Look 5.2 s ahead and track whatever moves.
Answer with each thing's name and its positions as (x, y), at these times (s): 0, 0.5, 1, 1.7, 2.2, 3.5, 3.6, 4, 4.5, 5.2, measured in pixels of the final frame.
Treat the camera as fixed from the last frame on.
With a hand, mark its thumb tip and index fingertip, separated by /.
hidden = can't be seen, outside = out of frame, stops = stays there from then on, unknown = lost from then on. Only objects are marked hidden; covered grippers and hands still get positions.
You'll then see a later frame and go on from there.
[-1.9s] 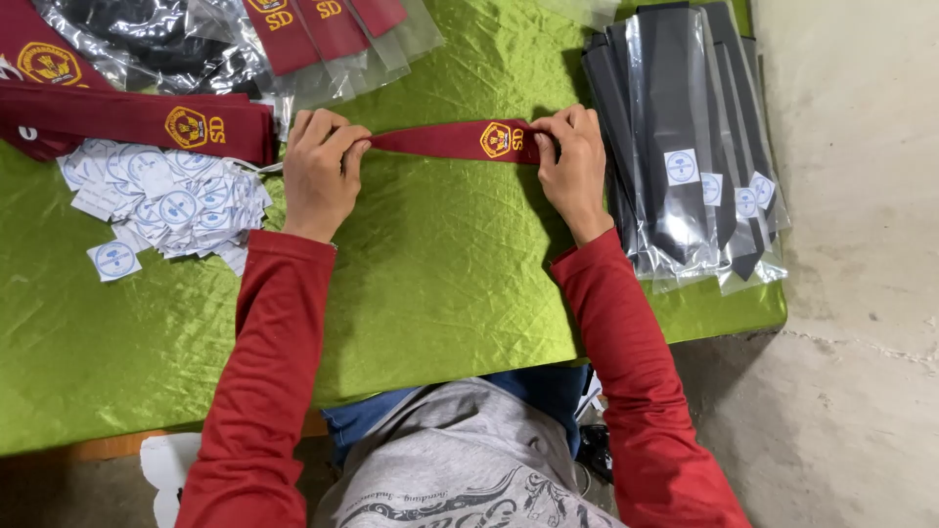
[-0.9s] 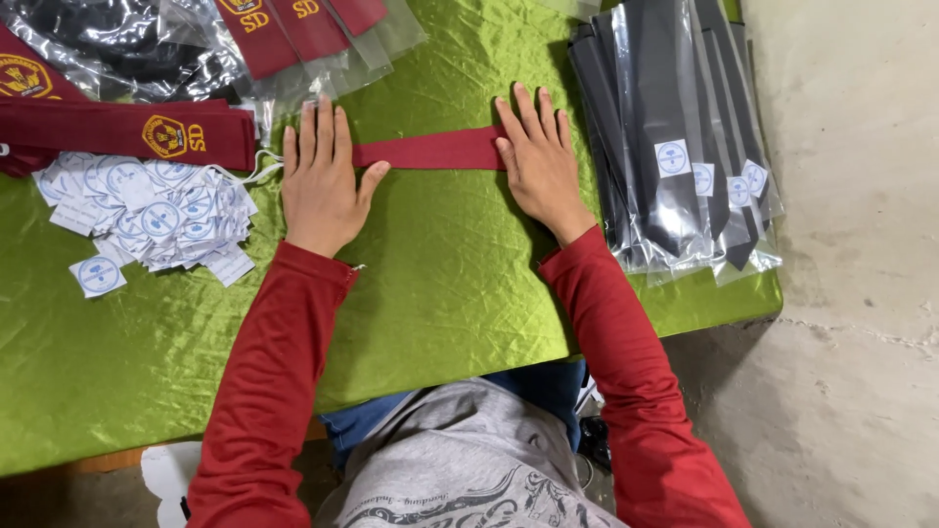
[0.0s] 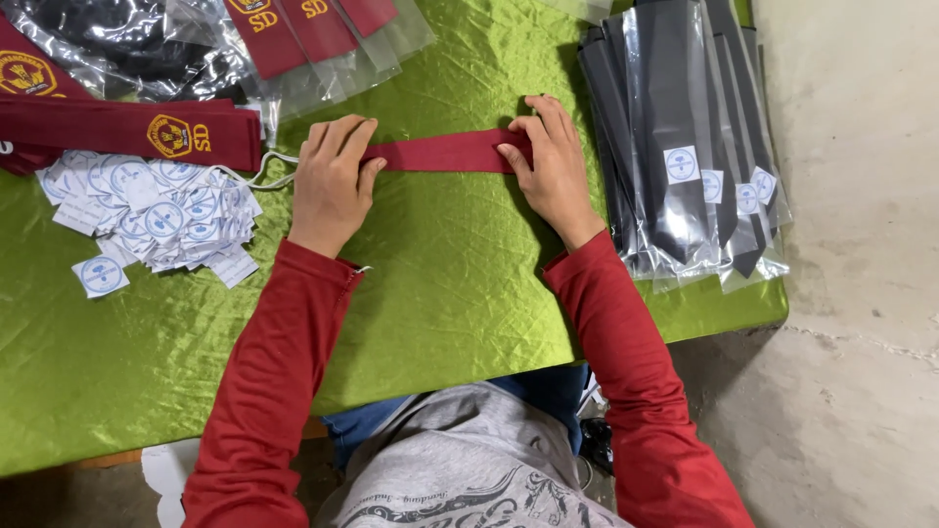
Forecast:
maroon school tie with yellow SD emblem: (443, 151) (450, 144) (450, 139) (430, 127) (431, 127) (434, 133) stops
left hand: (381, 156)/(369, 122) (378, 155)/(361, 149) (345, 146)/(348, 125) (292, 157)/(332, 135) (311, 159)/(335, 144) (342, 143)/(343, 132) (333, 149)/(344, 120) (435, 186)/(440, 146) stops
right hand: (502, 145)/(514, 131) (526, 129)/(536, 105) (543, 118)/(546, 108) (582, 136)/(557, 130) (538, 130)/(525, 117) (531, 128)/(530, 99) (533, 128)/(530, 100) (445, 170)/(437, 122) (495, 138)/(516, 89) (455, 168)/(464, 115)

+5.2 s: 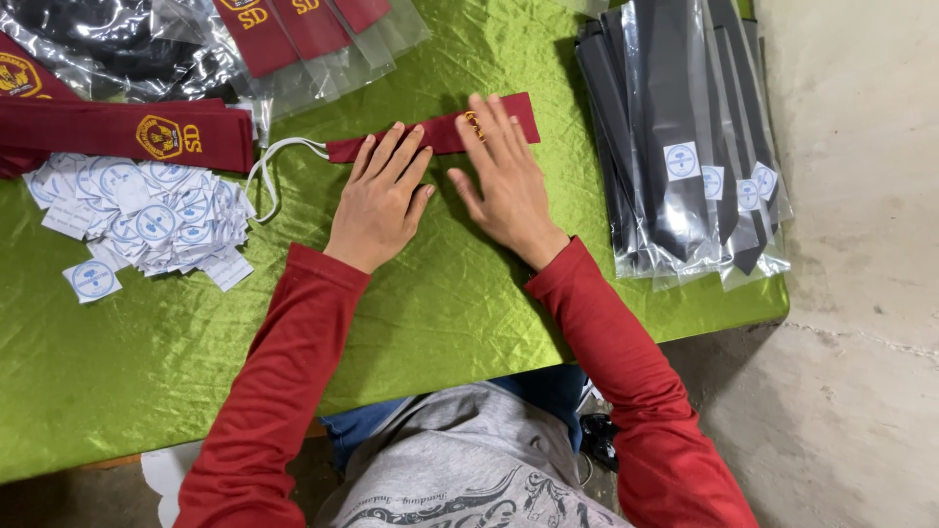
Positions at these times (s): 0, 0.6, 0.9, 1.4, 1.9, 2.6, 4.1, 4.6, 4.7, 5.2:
maroon school tie with yellow SD emblem: (436, 135) (430, 134) (432, 134) (433, 128) (434, 133) (466, 145) (470, 202) (458, 196) (459, 198) (452, 203)
left hand: (430, 184)/(429, 148) (394, 164)/(389, 132) (327, 127)/(309, 151) (336, 137)/(323, 154) (347, 147)/(321, 149) (424, 187)/(437, 185) (483, 248)/(444, 264) (450, 133)/(443, 113) (457, 145)/(437, 109) (451, 153)/(451, 141)
right hand: (451, 168)/(459, 114) (497, 136)/(508, 98) (497, 135)/(508, 98) (491, 138)/(504, 94) (467, 159)/(468, 132) (436, 190)/(425, 167) (481, 106)/(487, 116) (453, 97)/(457, 109) (457, 98)/(458, 107) (470, 97)/(458, 98)

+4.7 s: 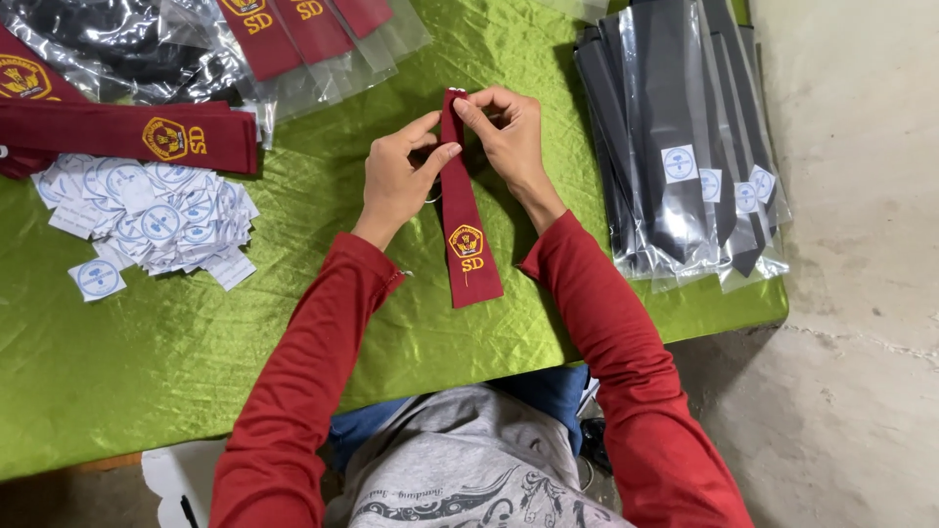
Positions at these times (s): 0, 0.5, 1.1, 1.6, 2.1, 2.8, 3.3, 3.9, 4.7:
left hand: (457, 147)/(437, 112) (451, 155)/(451, 143) (463, 173)/(461, 165) (457, 180)/(454, 168) (459, 180)/(457, 169) (453, 188)/(446, 168) (455, 192)/(444, 172) (445, 169)/(434, 142) (459, 187)/(467, 160)
right hand: (457, 101)/(458, 110) (470, 100)/(458, 101) (469, 100)/(461, 123) (462, 105)/(457, 128) (463, 102)/(463, 133) (459, 106)/(482, 142) (457, 111)/(460, 136) (458, 111)/(455, 132) (452, 123)/(461, 149)

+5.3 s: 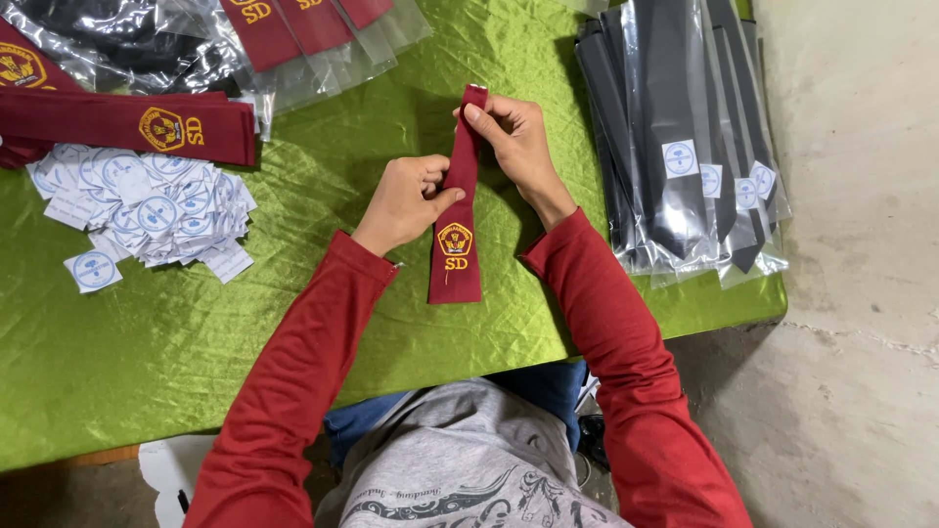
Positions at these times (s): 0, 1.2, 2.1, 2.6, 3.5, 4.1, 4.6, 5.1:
maroon school tie with yellow SD emblem: (461, 195) (451, 218) (471, 179) (461, 185) (465, 198) stops
left hand: (465, 196)/(465, 184) (456, 166)/(449, 123) (470, 200)/(463, 203) (461, 174)/(463, 154) (468, 205)/(445, 204) (464, 196)/(447, 203) (469, 211)/(463, 206) (445, 153)/(435, 131)
right hand: (467, 109)/(462, 126) (446, 131)/(444, 154) (464, 113)/(451, 128) (455, 118)/(446, 149) (468, 108)/(459, 120) (471, 105)/(454, 115) (473, 101)/(457, 117) (467, 105)/(456, 125)

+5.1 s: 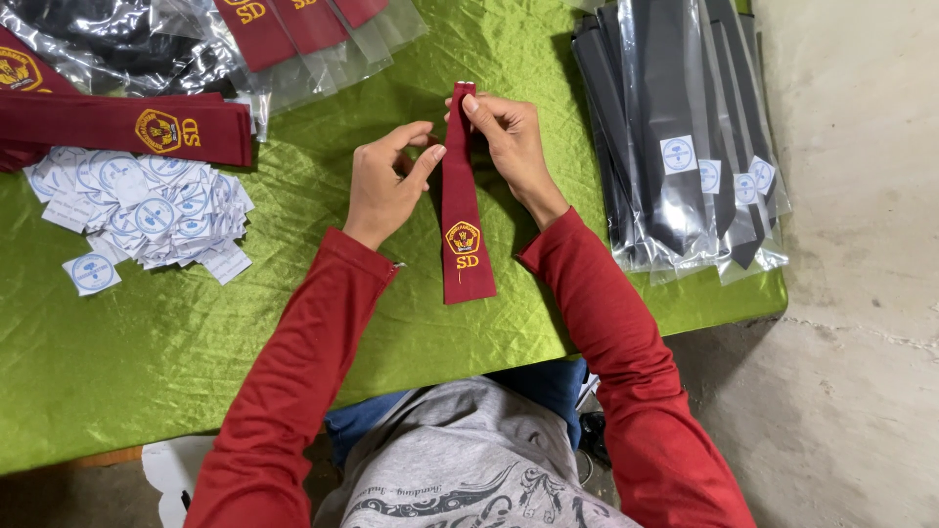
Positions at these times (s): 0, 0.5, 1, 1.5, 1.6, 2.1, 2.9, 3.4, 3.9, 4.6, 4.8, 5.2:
left hand: (441, 150)/(432, 128) (439, 151)/(436, 130) (435, 152)/(434, 135) (423, 147)/(424, 119) (418, 137)/(404, 98) (456, 164)/(459, 158) (457, 194)/(447, 211) (459, 183)/(422, 196) (450, 174)/(443, 140) (389, 139)/(403, 131) (394, 138)/(404, 130) (400, 138)/(409, 132)
right hand: (464, 101)/(452, 122) (462, 98)/(451, 91) (494, 46)/(501, 17) (441, 125)/(453, 122) (429, 124)/(437, 128) (447, 105)/(452, 114) (452, 103)/(458, 107) (449, 106)/(464, 92) (454, 108)/(466, 116) (505, 51)/(513, 26) (504, 42)/(512, 5) (489, 45)/(502, 11)

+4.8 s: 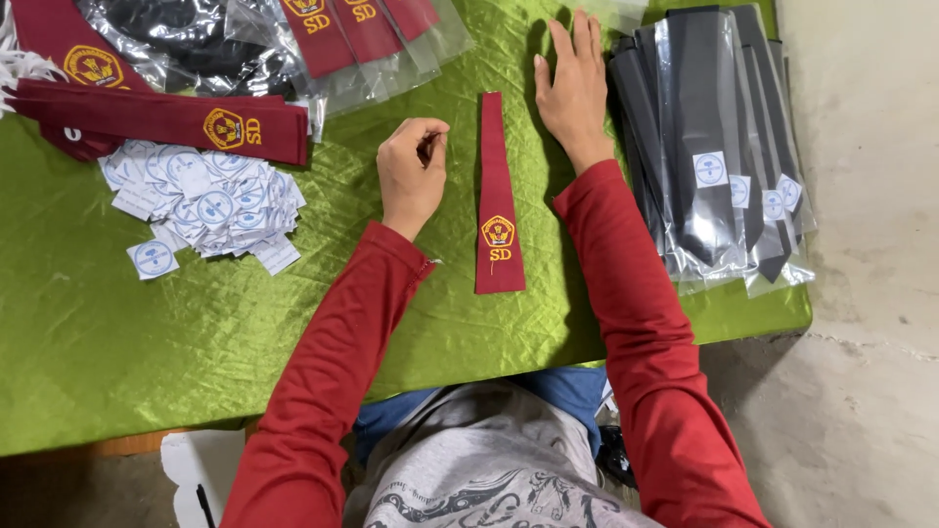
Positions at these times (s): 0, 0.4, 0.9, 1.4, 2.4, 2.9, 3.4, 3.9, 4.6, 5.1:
clear plastic sleeve: hidden (565, 8) (552, 20) (526, 45) (493, 42) (496, 37) stops
left hand: (437, 140)/(448, 133) (443, 140)/(452, 135) (443, 141)/(453, 137) (443, 142)/(454, 138) (485, 90)/(464, 53) (475, 87)/(475, 79) (466, 81)/(467, 86) (468, 82)/(466, 85) (464, 90)/(463, 62) (488, 148)/(492, 135)
right hand: (542, 55)/(552, 20) (530, 57)/(543, 25) (523, 70)/(539, 52) (549, 85)/(551, 70) (518, 74)/(517, 69) (511, 77)/(514, 70) (492, 95)/(507, 65) (508, 76)/(520, 74) (510, 83)/(519, 88) (512, 94)/(516, 98)

